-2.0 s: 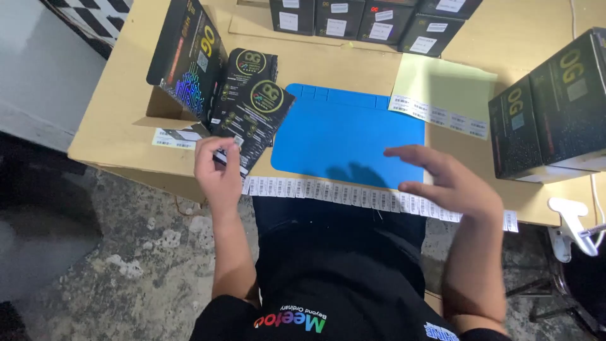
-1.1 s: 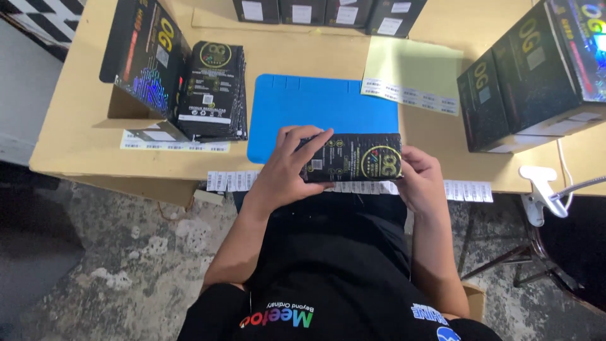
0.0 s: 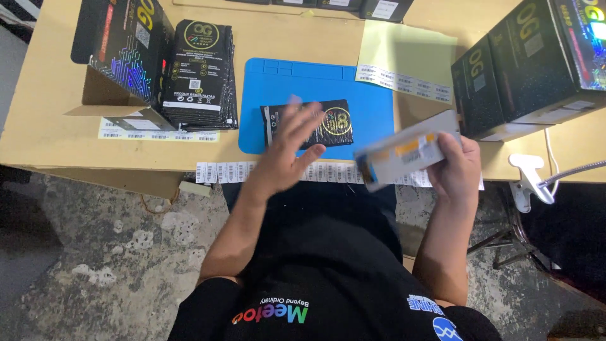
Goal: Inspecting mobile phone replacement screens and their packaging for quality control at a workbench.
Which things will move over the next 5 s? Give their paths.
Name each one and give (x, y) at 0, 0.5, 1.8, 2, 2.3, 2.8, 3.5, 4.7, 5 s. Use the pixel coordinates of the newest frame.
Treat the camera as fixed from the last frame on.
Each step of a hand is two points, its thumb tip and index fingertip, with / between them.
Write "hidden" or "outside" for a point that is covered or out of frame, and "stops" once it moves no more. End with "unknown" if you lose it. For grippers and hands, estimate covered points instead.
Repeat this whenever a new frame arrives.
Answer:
phone replacement screen: (409, 151) (357, 141) (327, 106) (327, 106) (330, 106) (299, 91) (305, 93) (337, 115) (336, 120)
left hand: (324, 148)/(327, 116) (332, 184)/(354, 137) (323, 175)/(330, 105) (320, 176)/(331, 111) (323, 176)/(336, 115) (305, 150)/(308, 95) (312, 153)/(307, 103) (335, 157)/(336, 134) (335, 156)/(337, 134)
right hand: (440, 135)/(431, 148) (419, 134)/(400, 144) (404, 223)/(333, 167) (425, 196)/(335, 167) (414, 184)/(327, 169) (370, 208)/(311, 193) (335, 210)/(328, 199) (335, 176)/(340, 155) (325, 172)/(360, 121)

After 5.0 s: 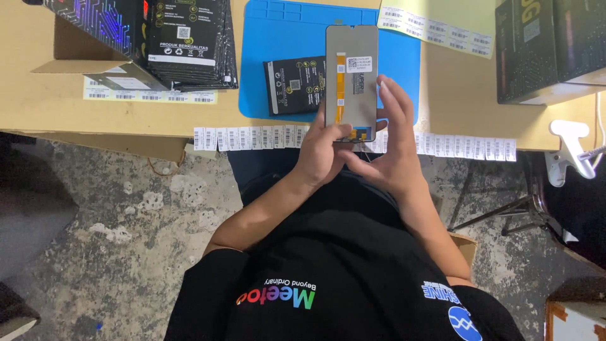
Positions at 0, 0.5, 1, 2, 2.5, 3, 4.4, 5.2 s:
phone replacement screen: (351, 83) (349, 87) (347, 85) (392, 103) (404, 124) (353, 82) (379, 83) (373, 83)
clear printed protective film: hidden hidden hidden (392, 103) (404, 124) (348, 116) (379, 141) (361, 149)
left hand: (348, 126)/(352, 100) (347, 124)/(348, 91) (341, 132)/(338, 92) (357, 155)/(363, 142) (362, 167)/(374, 143) (338, 136)/(341, 115) (320, 120)/(316, 70) (304, 112)/(306, 66)
right hand: (336, 146)/(382, 86) (347, 143)/(385, 85) (355, 145)/(379, 88) (402, 124)/(406, 100) (466, 90)/(469, 93) (356, 157)/(356, 153) (443, 150)/(444, 143) (431, 157)/(434, 153)

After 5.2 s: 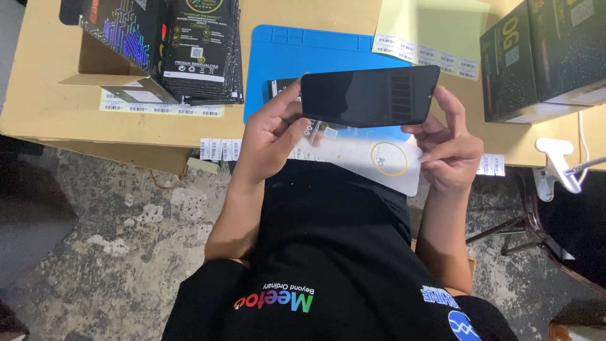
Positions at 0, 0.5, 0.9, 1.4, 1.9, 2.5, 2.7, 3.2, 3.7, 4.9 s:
phone replacement screen: (369, 97) (367, 97) (367, 102) (366, 111) (362, 124) (357, 136) (360, 138) (358, 138) (357, 137) (347, 130)
clear printed protective film: (358, 156) (355, 152) (365, 138) (366, 112) (362, 124) (357, 136) (360, 137) (359, 125) (357, 125) (353, 131)
left hand: (306, 121)/(308, 80) (305, 117)/(308, 82) (308, 119)/(311, 86) (309, 129)/(313, 95) (309, 142)/(322, 103) (303, 124)/(320, 113) (308, 123)/(323, 114) (310, 120)/(325, 115) (308, 120)/(322, 115) (298, 117)/(312, 107)
right hand: (424, 166)/(426, 162) (418, 163)/(422, 160) (424, 151)/(426, 149) (433, 134)/(431, 131) (417, 137)/(419, 137) (414, 150)/(416, 150) (417, 138)/(416, 137) (418, 123)/(417, 118) (416, 129)/(417, 123) (410, 146)/(410, 149)

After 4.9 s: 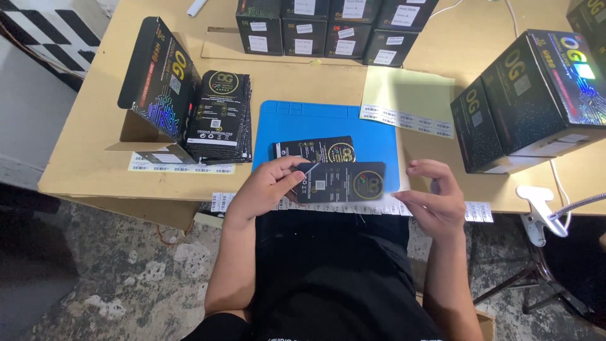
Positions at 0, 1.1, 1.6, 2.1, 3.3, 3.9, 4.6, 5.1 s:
phone replacement screen: (341, 182) (368, 155) (369, 159) (354, 154) (377, 171) (379, 173) (364, 184) (343, 201)
clear printed protective film: (347, 183) (368, 155) (369, 159) (354, 154) (377, 171) (379, 173) (364, 184) (343, 201)
left hand: (298, 172)/(310, 164) (338, 190)/(337, 166) (340, 194)/(338, 173) (336, 193)/(329, 176) (347, 209)/(344, 190) (348, 209)/(345, 192) (348, 208)/(346, 181) (334, 173)/(347, 161)
right hand: (397, 195)/(396, 197) (347, 229)/(338, 185) (417, 181)/(416, 148) (344, 195)/(341, 179) (376, 182)/(370, 179) (396, 174)/(369, 178) (374, 194)/(365, 184) (352, 212)/(340, 201)

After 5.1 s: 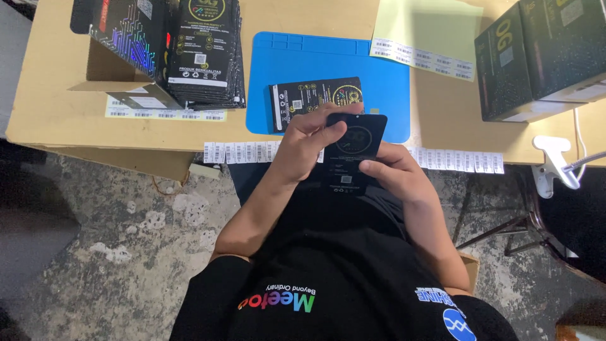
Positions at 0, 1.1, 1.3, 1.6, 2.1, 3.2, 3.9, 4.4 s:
phone replacement screen: (352, 153) (389, 116) (381, 109) (336, 93) (344, 97) (349, 95) (367, 100) (362, 123)
clear printed protective film: (352, 153) (389, 116) hidden hidden hidden hidden hidden hidden
left hand: (346, 120)/(362, 105) (383, 167)/(375, 116) (376, 159)/(374, 105) (342, 130)/(337, 89) (351, 137)/(331, 98) (353, 147)/(343, 105) (361, 153)/(361, 105) (352, 168)/(360, 117)
right hand: (361, 165)/(348, 153) (386, 126)/(381, 110) (380, 136)/(382, 101) (376, 142)/(396, 96) (340, 162)/(384, 97) (383, 159)/(383, 137) (387, 165)/(377, 159) (369, 150)/(362, 150)

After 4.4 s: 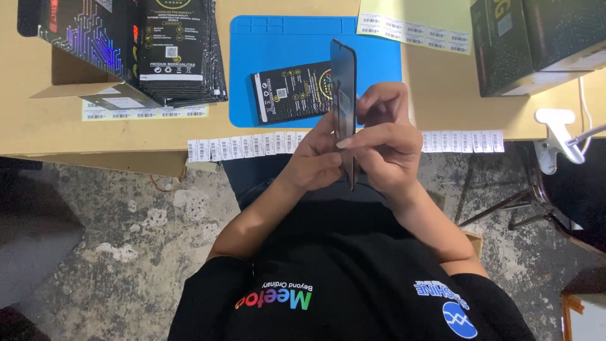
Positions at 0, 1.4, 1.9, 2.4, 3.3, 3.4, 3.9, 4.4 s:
phone replacement screen: (345, 112) (363, 146) (359, 99) (365, 95) (364, 111) (366, 109) (366, 120) (350, 134)
left hand: (340, 159)/(346, 104) (351, 179)/(370, 142) (348, 143)/(340, 95) (369, 168)/(367, 125) (367, 191)/(365, 175) (358, 185)/(357, 178) (344, 161)/(344, 155) (325, 147)/(320, 123)
right hand: (350, 144)/(342, 143) (385, 157)/(364, 105) (360, 102)/(406, 31) (368, 94)/(357, 58) (359, 116)/(361, 50) (365, 116)/(377, 47) (358, 126)/(401, 51) (341, 145)/(376, 66)

